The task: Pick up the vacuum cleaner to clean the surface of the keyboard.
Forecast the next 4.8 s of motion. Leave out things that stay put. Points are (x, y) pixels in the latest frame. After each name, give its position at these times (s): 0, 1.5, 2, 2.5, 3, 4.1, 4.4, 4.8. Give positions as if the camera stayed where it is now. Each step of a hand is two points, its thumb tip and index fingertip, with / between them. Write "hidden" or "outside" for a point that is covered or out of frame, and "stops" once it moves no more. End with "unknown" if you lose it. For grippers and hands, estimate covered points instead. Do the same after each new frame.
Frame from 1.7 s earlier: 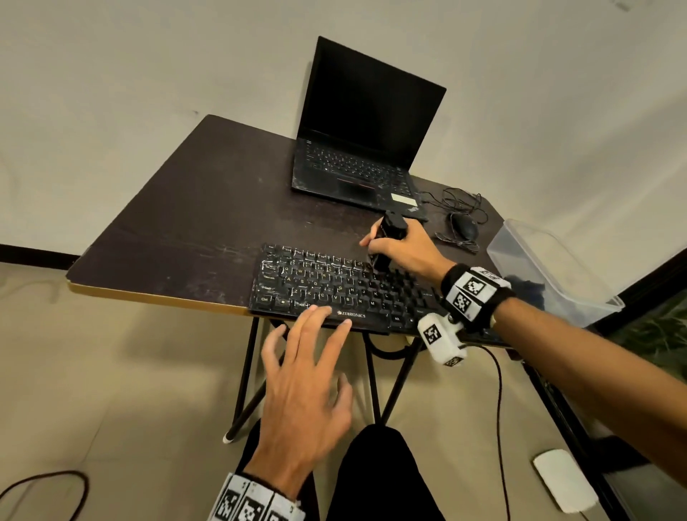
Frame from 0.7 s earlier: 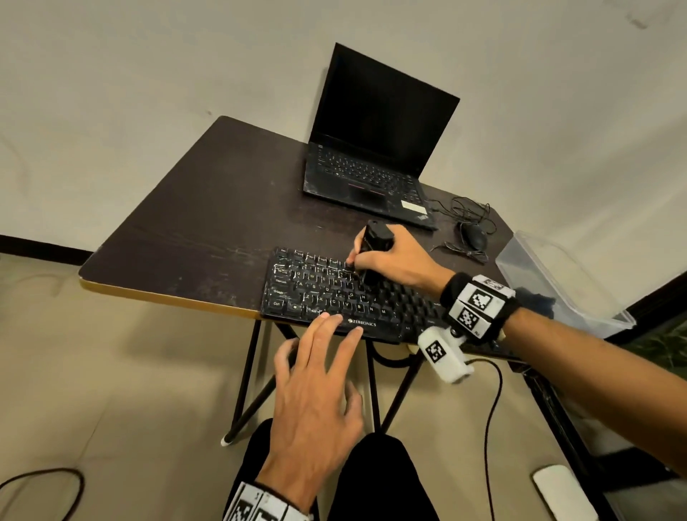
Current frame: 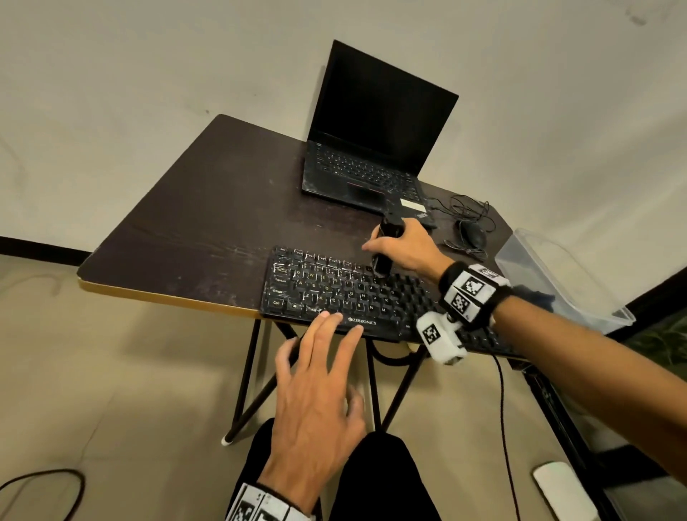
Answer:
small black handheld vacuum cleaner: (388, 243) (388, 241) (378, 239) (361, 243) (374, 236) (372, 240) (364, 239) (370, 242)
left hand: (355, 413)/(357, 336) (353, 414)/(359, 336) (356, 414)/(360, 336) (347, 392)/(352, 328) (321, 376)/(311, 314) stops
right hand: (365, 248)/(368, 250) (369, 251)/(372, 250) (356, 252)/(358, 248) (338, 256)/(340, 250) (352, 248)/(353, 243) (366, 262)/(358, 244) (357, 263)/(353, 243) (363, 264)/(357, 244)

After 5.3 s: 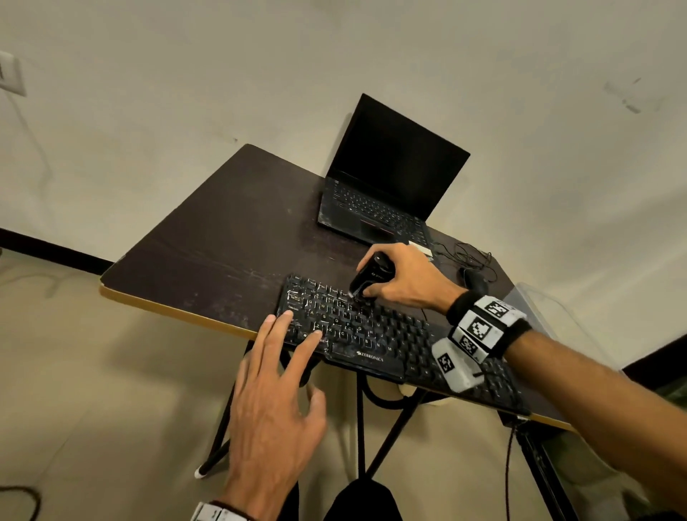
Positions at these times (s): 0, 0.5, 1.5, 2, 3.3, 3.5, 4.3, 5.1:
small black handheld vacuum cleaner: (372, 274) (373, 272) (374, 286) (365, 275) (353, 274) (349, 273) (334, 270) (315, 264)
left hand: (314, 400)/(319, 338) (315, 405)/(320, 339) (318, 411)/(324, 343) (320, 406)/(321, 339) (322, 410)/(322, 338) (322, 413)/(321, 338) (320, 411)/(319, 338) (322, 406)/(318, 335)
right hand: (365, 294)/(361, 274) (365, 295)/(362, 274) (368, 307)/(363, 286) (358, 295)/(353, 274) (345, 294)/(340, 273) (339, 294)/(335, 271) (328, 290)/(324, 270) (307, 284)/(305, 264)

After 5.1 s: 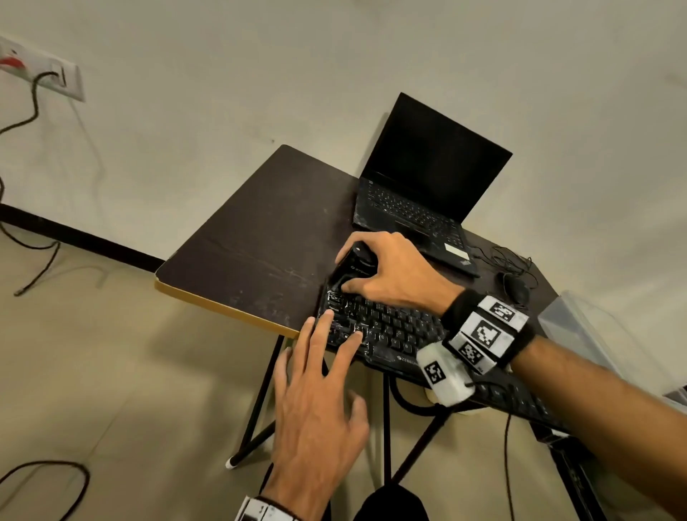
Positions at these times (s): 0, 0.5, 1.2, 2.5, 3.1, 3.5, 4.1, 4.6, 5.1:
small black handheld vacuum cleaner: (353, 264) (355, 255) (375, 271) (437, 289) (380, 266) (432, 292) (442, 295) (413, 299) (396, 299)
left hand: (359, 408)/(356, 336) (357, 410)/(357, 341) (358, 423)/(370, 344) (356, 425)/(362, 350) (348, 423)/(362, 348) (356, 421)/(364, 345) (354, 417)/(361, 344) (350, 393)/(355, 332) (343, 384)/(341, 334)
right hand: (345, 284)/(343, 263) (350, 275)/(346, 256) (366, 292)/(366, 270) (429, 308)/(429, 283) (374, 286)/(370, 259) (418, 314)/(420, 285) (431, 316)/(433, 288) (400, 313)/(409, 285) (385, 308)/(390, 264)

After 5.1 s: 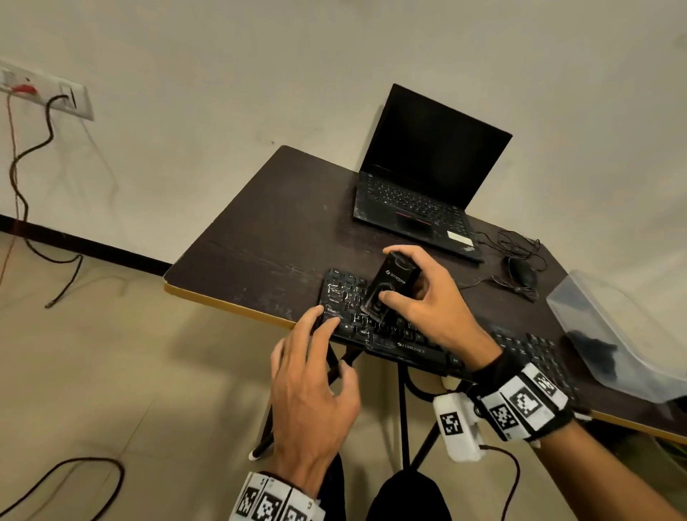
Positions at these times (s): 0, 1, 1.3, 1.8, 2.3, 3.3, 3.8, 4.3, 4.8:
small black handheld vacuum cleaner: (391, 286) (380, 260) (361, 258) (349, 253) (343, 259) (354, 260) (361, 261) (349, 272) (345, 273)
left hand: (344, 369)/(339, 322) (344, 367)/(347, 332) (345, 367)/(347, 330) (347, 369)/(346, 331) (354, 381)/(347, 329) (360, 391)/(348, 332) (360, 385)/(348, 332) (350, 373)/(340, 333) (335, 341)/(317, 326)
right hand: (381, 295)/(383, 253) (364, 276)/(370, 229) (350, 276)/(349, 234) (338, 275)/(333, 238) (335, 281)/(331, 245) (344, 280)/(344, 247) (351, 281)/(353, 249) (341, 291)/(341, 258) (336, 297)/(335, 262)

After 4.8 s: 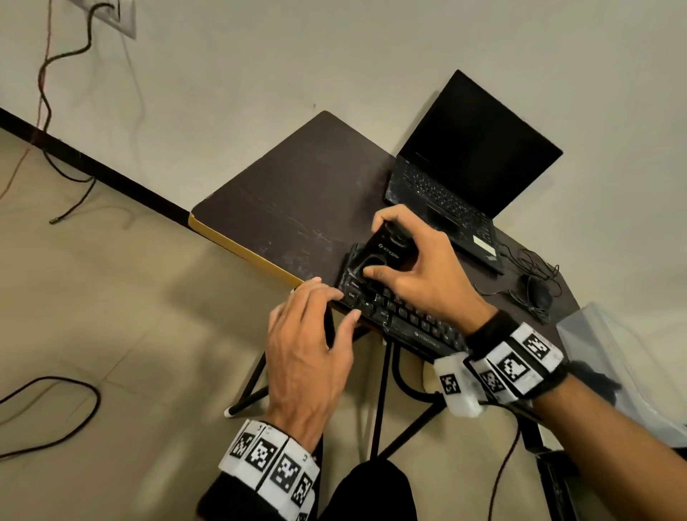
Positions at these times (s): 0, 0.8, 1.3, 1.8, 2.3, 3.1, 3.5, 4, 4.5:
small black handheld vacuum cleaner: (383, 252) (350, 269) (365, 245) (429, 289) (429, 305) (395, 299) (406, 302) (393, 301) (395, 295)
left hand: (357, 320)/(342, 300) (358, 316)/(328, 304) (358, 318)/(329, 305) (358, 317)/(347, 286) (354, 330)/(361, 291) (355, 319)/(355, 291) stops
right hand: (367, 275)/(376, 238) (354, 290)/(335, 263) (370, 266)/(353, 243) (412, 312)/(418, 258) (413, 316)/(449, 265) (386, 316)/(414, 264) (395, 313)/(431, 265) (386, 315)/(408, 263) (385, 310)/(404, 257)

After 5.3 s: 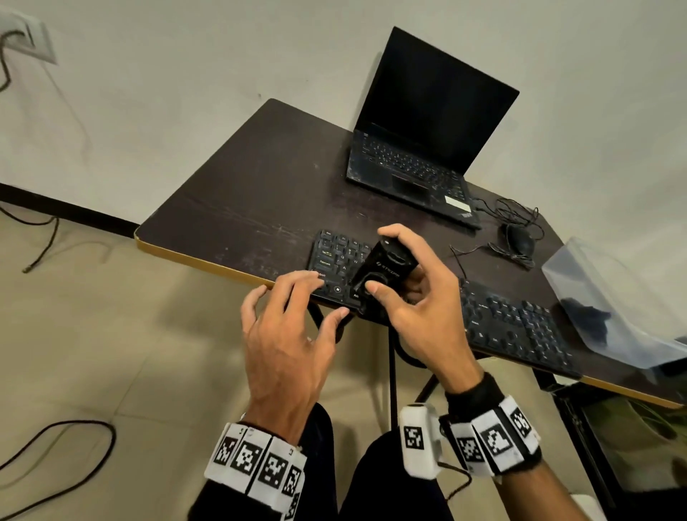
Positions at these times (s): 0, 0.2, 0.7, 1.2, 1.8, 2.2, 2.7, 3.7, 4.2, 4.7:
small black handheld vacuum cleaner: (382, 272) (414, 270) (364, 260) (400, 267) (415, 267) (391, 260) (384, 253) (439, 270) (420, 259) (422, 248)
left hand: (345, 312)/(322, 284) (344, 313)/(322, 287) (336, 311)/(319, 288) (341, 309)/(322, 289) (343, 308)/(321, 286) (343, 310)/(321, 286) (341, 307)/(326, 286) (341, 324)/(349, 297) (343, 327)/(351, 297) (351, 332)/(360, 302)
right hand: (375, 288)/(382, 234) (406, 288)/(424, 236) (363, 276)/(364, 211) (394, 280)/(414, 222) (405, 280)/(424, 224) (387, 273)/(394, 217) (376, 272)/(387, 211) (432, 279)/(448, 233) (410, 274)/(431, 221) (412, 262)/(426, 226)

